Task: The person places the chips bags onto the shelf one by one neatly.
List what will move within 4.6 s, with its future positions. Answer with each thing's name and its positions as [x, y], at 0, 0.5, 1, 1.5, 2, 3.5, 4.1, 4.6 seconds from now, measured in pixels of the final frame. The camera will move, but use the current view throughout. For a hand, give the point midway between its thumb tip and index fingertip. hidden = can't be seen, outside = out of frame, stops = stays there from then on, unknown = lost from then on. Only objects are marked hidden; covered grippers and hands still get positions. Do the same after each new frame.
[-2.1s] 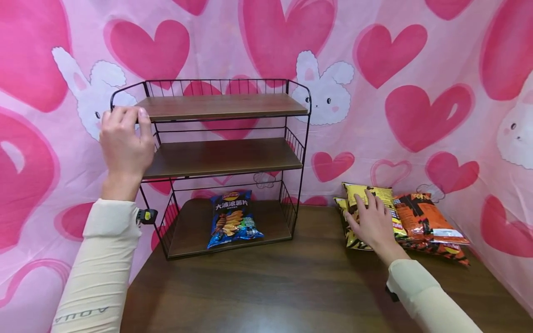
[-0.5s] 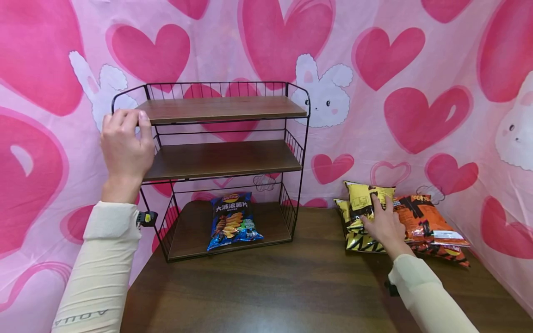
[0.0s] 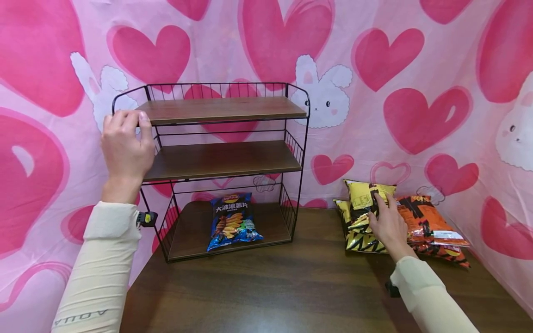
yellow and black chips bag: [371, 206] [363, 204] [334, 225] [327, 243] stops
right hand: [376, 203] [364, 201] [337, 221] [327, 237] [322, 241] [308, 269] [318, 236] [318, 237]

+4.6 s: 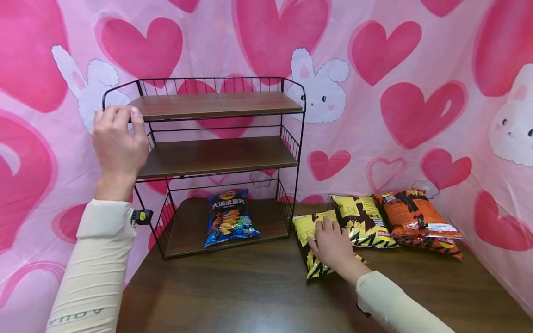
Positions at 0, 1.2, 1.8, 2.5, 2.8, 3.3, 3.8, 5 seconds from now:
right hand: [314, 234] [306, 244] [315, 238] [328, 217] [335, 217] [340, 229] [344, 245] [318, 238]

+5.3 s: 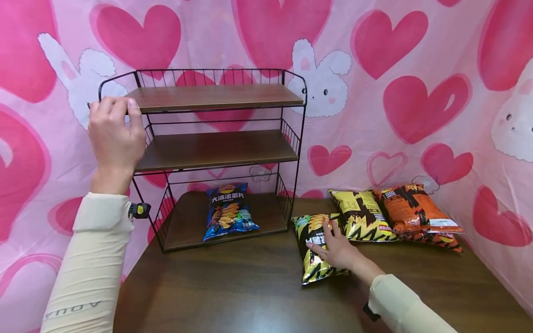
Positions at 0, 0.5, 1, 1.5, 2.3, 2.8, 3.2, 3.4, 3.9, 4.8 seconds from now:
yellow and black chips bag: [323, 246] [326, 246] [326, 248] [333, 255] [327, 253] [325, 252] [324, 249] [325, 249] [320, 248] [317, 248]
right hand: [317, 234] [346, 243] [352, 257] [361, 254] [348, 239] [355, 228] [349, 252] [343, 254] [343, 254] [335, 221]

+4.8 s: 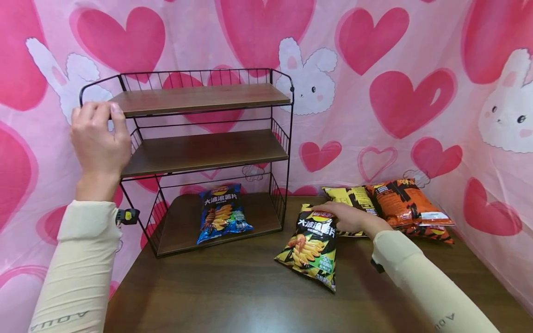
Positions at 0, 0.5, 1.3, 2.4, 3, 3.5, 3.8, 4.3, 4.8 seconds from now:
yellow and black chips bag: [311, 245] [312, 245] [309, 245] [312, 242] [313, 237] [319, 229] [322, 225] [331, 213] [302, 211]
right hand: [327, 217] [337, 217] [321, 229] [321, 229] [324, 222] [332, 214] [335, 213] [347, 202] [318, 198]

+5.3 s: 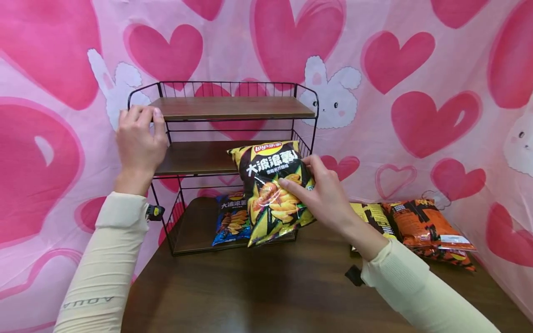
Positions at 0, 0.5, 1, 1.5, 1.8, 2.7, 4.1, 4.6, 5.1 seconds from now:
yellow and black chips bag: [273, 191] [262, 151] [262, 147] [255, 149] [255, 149] [255, 148] [197, 150] [203, 150] [203, 150]
right hand: [289, 175] [275, 135] [275, 127] [251, 141] [252, 140] [262, 148] [202, 146] [230, 153] [293, 181]

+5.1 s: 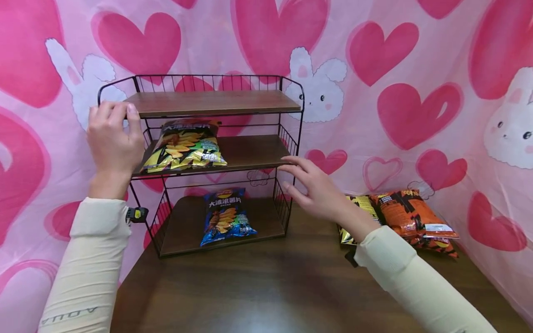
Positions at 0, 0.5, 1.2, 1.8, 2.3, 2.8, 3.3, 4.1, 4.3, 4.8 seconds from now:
yellow and black chips bag: [360, 216] [360, 216] [357, 217] [357, 217] [357, 216] [358, 216] [358, 216] [350, 211] stops
right hand: [280, 178] [330, 189] [343, 212] [344, 217] [348, 218] [351, 217] [354, 216] [355, 208] [354, 203] [360, 199]

